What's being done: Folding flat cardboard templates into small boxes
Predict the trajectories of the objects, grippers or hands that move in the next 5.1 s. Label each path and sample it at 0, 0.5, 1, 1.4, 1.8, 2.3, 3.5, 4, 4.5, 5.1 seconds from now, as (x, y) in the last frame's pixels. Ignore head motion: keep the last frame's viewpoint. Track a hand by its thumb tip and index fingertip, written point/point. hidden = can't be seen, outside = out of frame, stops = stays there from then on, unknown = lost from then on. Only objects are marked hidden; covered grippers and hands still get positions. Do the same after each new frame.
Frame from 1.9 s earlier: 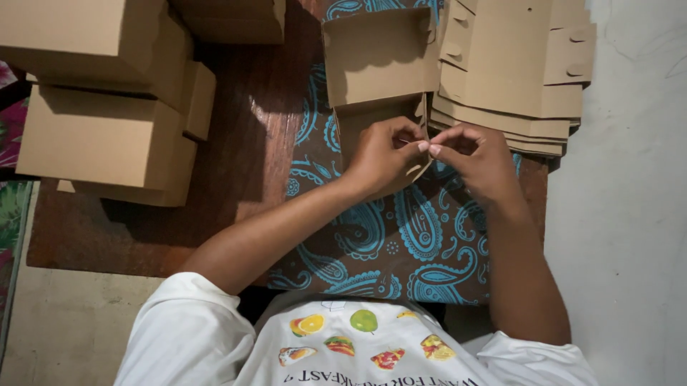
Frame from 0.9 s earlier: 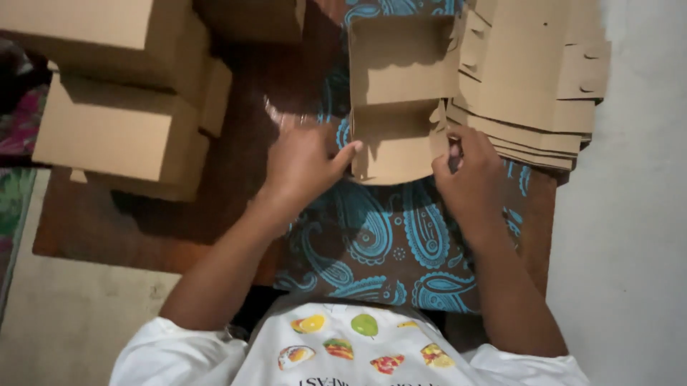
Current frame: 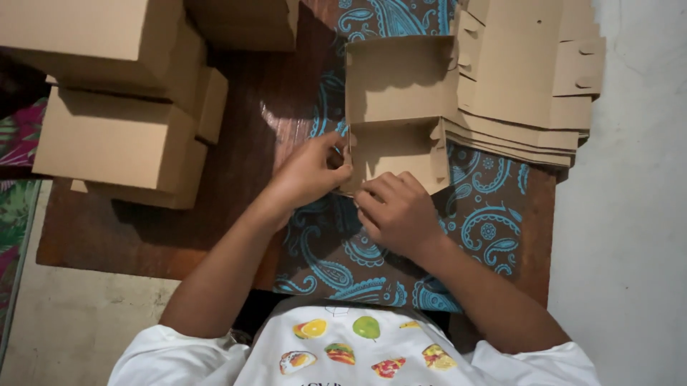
brown cardboard box with scalloped lid: (397, 114) (398, 113) (399, 108) (404, 97) (404, 93) (408, 92) (405, 95) (407, 96) (386, 81) (375, 106)
left hand: (354, 171)/(349, 157) (344, 158)/(349, 147) (347, 157)/(346, 161) (354, 155)/(352, 154) (356, 152)/(353, 152) (358, 157)/(358, 156) (361, 152)/(352, 150) (337, 104)/(327, 94) (328, 84)/(336, 49) (337, 148)/(331, 61)
right hand: (357, 199)/(362, 202) (363, 195)/(366, 196) (377, 174)/(380, 152) (367, 170)/(368, 149) (372, 167)/(359, 138) (368, 165)/(358, 136) (367, 163)/(358, 129) (478, 70)/(490, 53) (440, 98)/(440, 52) (442, 116)/(421, 88)

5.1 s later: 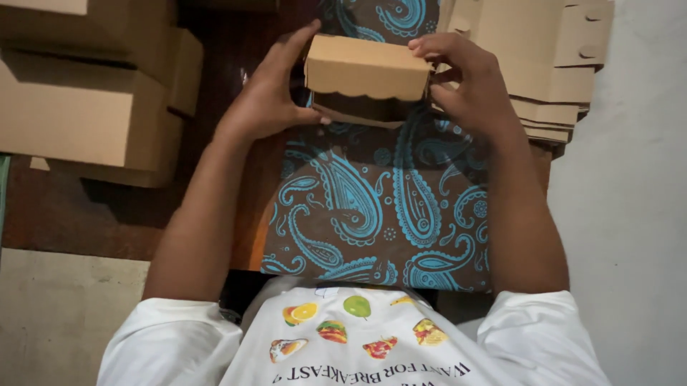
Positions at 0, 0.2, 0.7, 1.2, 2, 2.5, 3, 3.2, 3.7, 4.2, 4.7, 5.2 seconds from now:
brown cardboard box with scalloped lid: (367, 75) (360, 78) (363, 83) (360, 83) (364, 81) (357, 49) (15, 126) (6, 96) outside (16, 78) (91, 87) (91, 87)
left hand: (327, 122)/(318, 23) (332, 119)/(318, 26) (323, 124)/(320, 30) (332, 121)/(335, 52) (335, 95)/(332, 25) (345, 81)/(300, 25) outside outside (96, 148)/outside (119, 125)/(37, 118) (291, 183)/(285, 173) (390, 129)/(386, 127)
right hand: (440, 87)/(418, 54) (428, 91)/(410, 68) (430, 93)/(409, 83) (396, 112)/(401, 96) (396, 110)/(396, 69) (396, 95)/(407, 29) (396, 90)/(405, 30) (404, 88)/(408, 31) (395, 92)/(403, 31) (393, 94)/(400, 35) (454, 71)/(449, 47) (501, 101)/(506, 65)

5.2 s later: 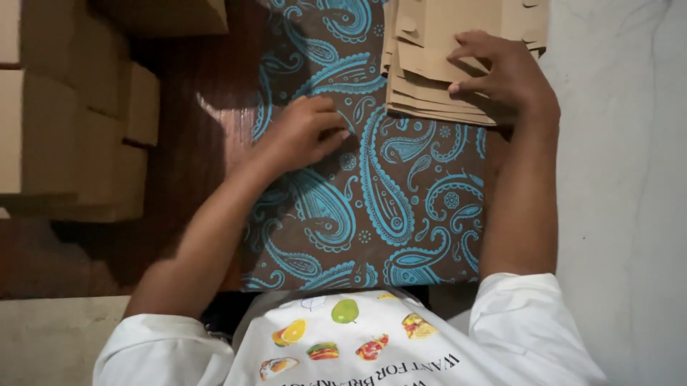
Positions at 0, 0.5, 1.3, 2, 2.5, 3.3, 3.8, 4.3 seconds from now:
flat cardboard box template: (464, 24) (470, 16) (475, 29) (377, 56) (315, 161) (323, 176) stops
left hand: (346, 133)/(343, 132) (342, 127)/(350, 105) (354, 136)/(359, 115) (307, 102)/(310, 64) (281, 93)/(266, 51) (326, 117)/(317, 78) (331, 135)/(326, 97) (326, 135)/(330, 116)
right hand: (453, 92)/(452, 57) (493, 25)/(486, 30) (635, 17)/outside (387, 144)/(351, 131) (324, 255)/(315, 247) (360, 92)/(350, 81) (365, 102)/(345, 71) (364, 65)/(365, 64)

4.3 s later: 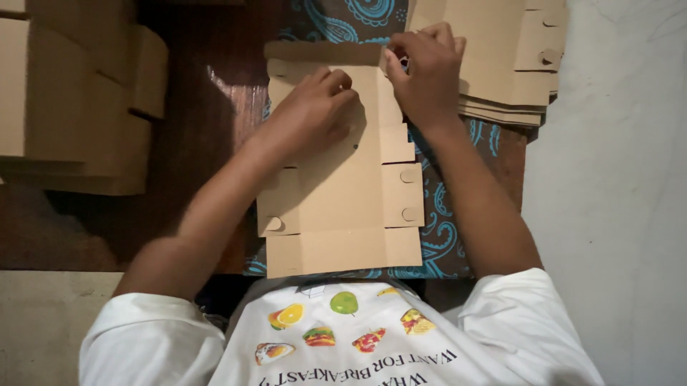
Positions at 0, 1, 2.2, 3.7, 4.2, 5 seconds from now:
left hand: (342, 123)/(348, 104) (377, 106)/(388, 85) (373, 110)/(383, 78) (357, 96)/(366, 97) (288, 62)/(279, 42) (298, 42)/(298, 47)
right hand: (387, 54)/(389, 53) (403, 69)/(399, 55) (386, 61)/(390, 55) (388, 69)/(385, 60) (362, 78)/(356, 65) (320, 107)/(319, 78)

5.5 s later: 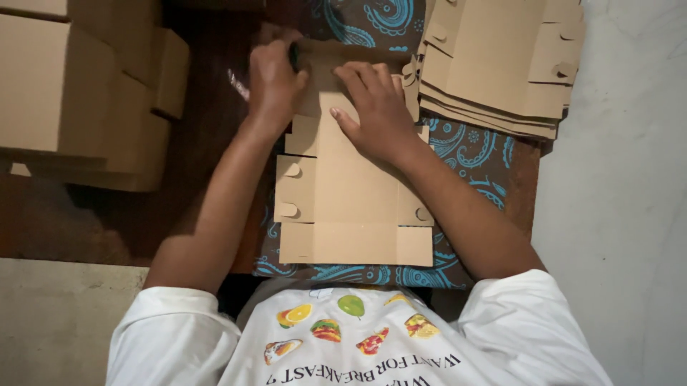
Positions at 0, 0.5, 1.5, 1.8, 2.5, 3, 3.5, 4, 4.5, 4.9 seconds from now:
flat cardboard box template: (356, 161) (356, 159) (359, 141) (359, 141) (350, 151) stops
left hand: (304, 60)/(306, 46) (303, 48)/(309, 41) (296, 44)/(301, 25) (296, 33)/(301, 23) (321, 58)/(318, 46) (316, 67)/(318, 42) (286, 48)/(294, 32) (309, 39)/(306, 33) (309, 39)/(303, 31) (309, 44)/(307, 35)
right hand: (334, 110)/(337, 73) (334, 109)/(335, 86) (409, 52)/(400, 38) (371, 78)/(373, 60) (329, 102)/(325, 77) (324, 84)/(319, 45) (325, 84)/(323, 48) (323, 86)/(316, 43) (325, 86)/(317, 42) (326, 81)/(326, 33)

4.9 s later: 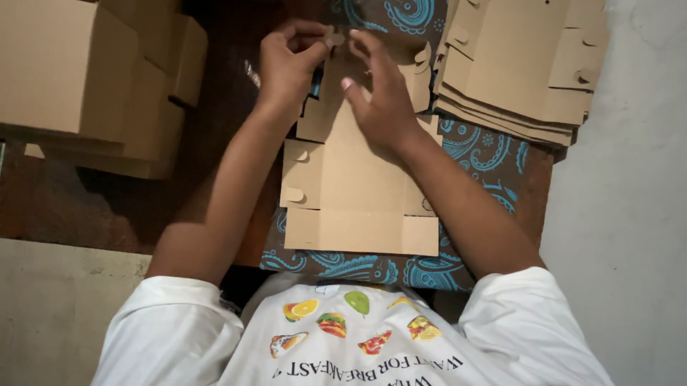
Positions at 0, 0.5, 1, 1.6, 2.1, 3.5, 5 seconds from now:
right hand: (346, 81)/(348, 32) (348, 78)/(340, 53) (344, 82)/(337, 49) (342, 85)/(336, 48) (347, 86)/(340, 51) (343, 88)/(340, 53) (339, 99)/(340, 56)

